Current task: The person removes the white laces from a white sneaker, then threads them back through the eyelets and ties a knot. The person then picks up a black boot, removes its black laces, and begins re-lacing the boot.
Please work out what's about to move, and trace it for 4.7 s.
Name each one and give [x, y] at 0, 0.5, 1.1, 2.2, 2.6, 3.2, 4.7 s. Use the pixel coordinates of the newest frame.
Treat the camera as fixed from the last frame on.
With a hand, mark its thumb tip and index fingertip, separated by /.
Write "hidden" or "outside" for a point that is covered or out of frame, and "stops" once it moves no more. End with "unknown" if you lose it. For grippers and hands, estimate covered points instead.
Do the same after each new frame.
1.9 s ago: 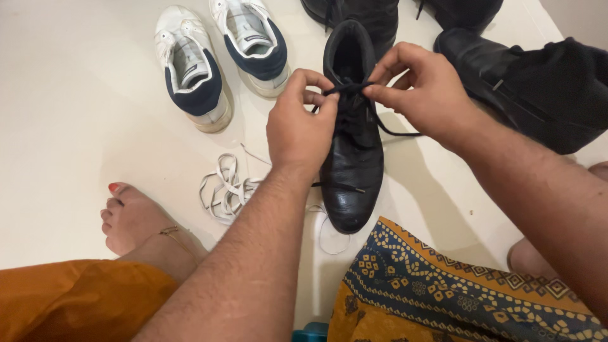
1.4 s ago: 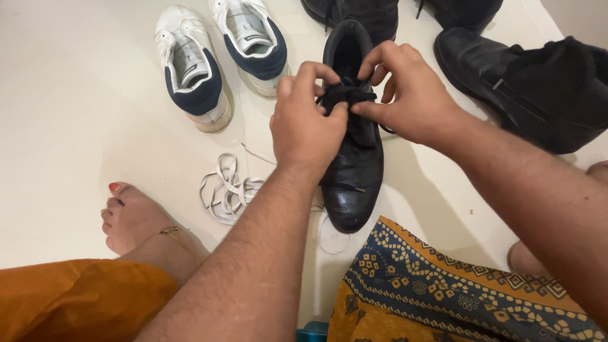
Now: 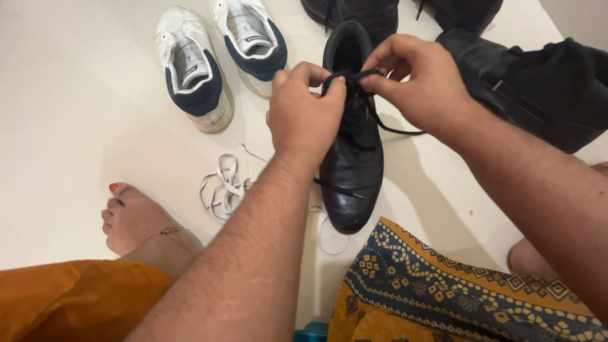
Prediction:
left hand: [340, 84]/[329, 85] [302, 81]/[298, 87] [270, 88]/[280, 102] [338, 88]/[336, 77] [306, 82]/[303, 77] [326, 85]/[322, 66] [336, 90]/[337, 73]
right hand: [365, 84]/[371, 72] [399, 73]/[404, 65] [427, 78]/[427, 76] [362, 92]/[367, 79] [383, 76]/[386, 68] [372, 87]/[378, 71] [361, 92]/[365, 79]

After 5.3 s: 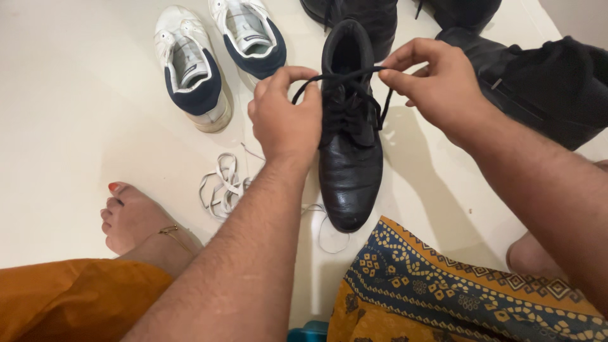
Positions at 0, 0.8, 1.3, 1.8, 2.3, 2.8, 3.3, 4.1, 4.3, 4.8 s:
black shoelace: [348, 81] [346, 85] [347, 82] [347, 112] [347, 112] [350, 111] [352, 109] stops
left hand: [314, 89]/[313, 78] [334, 92]/[332, 74] [318, 91]/[310, 81] [274, 117]/[264, 112] [276, 125]/[266, 120] [325, 108]/[309, 97] [341, 119]/[334, 105] [336, 118]/[329, 112] [328, 120]/[319, 111] [341, 118]/[331, 107]
right hand: [383, 77]/[388, 72] [359, 95]/[363, 82] [380, 80]/[381, 73] [419, 95]/[419, 93] [412, 107]/[417, 106] [373, 88]/[378, 100] [374, 107]/[377, 102] [391, 100]/[393, 104] [377, 104]/[377, 98] [371, 109]/[374, 104]

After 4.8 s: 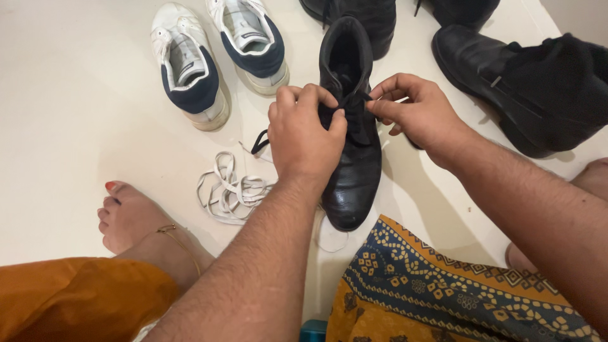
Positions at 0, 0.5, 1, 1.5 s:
left hand: [340, 116]/[330, 105] [320, 115]/[308, 108] [344, 108]/[330, 101] [333, 112]/[319, 109]
right hand: [370, 107]/[373, 102] [373, 121]/[375, 113] [377, 109]/[381, 101] [373, 104]/[378, 96]

